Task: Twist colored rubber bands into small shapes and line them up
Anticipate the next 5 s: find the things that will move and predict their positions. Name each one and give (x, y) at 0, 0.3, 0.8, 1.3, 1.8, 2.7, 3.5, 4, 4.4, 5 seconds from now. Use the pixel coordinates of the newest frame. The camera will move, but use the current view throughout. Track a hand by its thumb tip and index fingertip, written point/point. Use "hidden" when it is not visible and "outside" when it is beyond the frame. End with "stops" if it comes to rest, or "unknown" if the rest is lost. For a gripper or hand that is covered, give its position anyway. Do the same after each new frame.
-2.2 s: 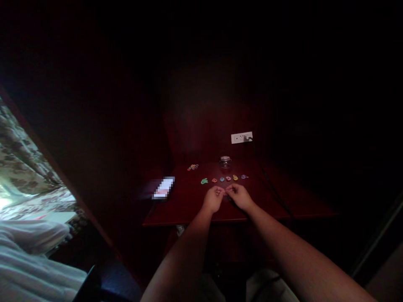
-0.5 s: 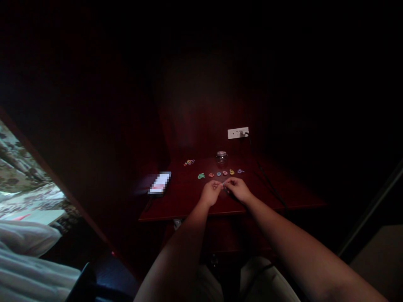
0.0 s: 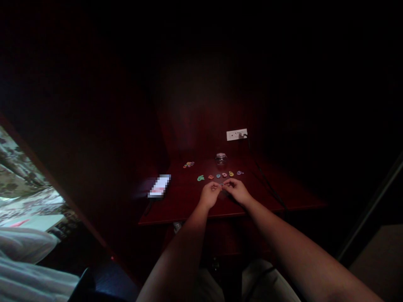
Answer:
right hand: (223, 187)/(223, 186) (223, 186)/(223, 187) (223, 186)/(224, 188) (223, 186)/(224, 188) (223, 187)/(225, 190) (223, 185)/(225, 188) (223, 185)/(223, 185) (230, 179)/(230, 181) (228, 181)/(229, 184) (227, 184)/(229, 181)

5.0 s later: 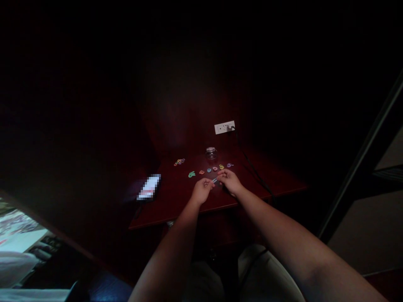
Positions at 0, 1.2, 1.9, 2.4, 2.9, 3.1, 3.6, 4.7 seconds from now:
right hand: (217, 178)/(219, 175) (214, 180)/(215, 182) stops

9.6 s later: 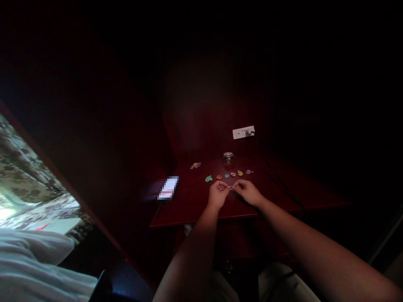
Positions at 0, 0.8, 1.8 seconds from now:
right hand: (233, 188)/(234, 190) (234, 188)/(236, 189) (241, 196)/(241, 194)

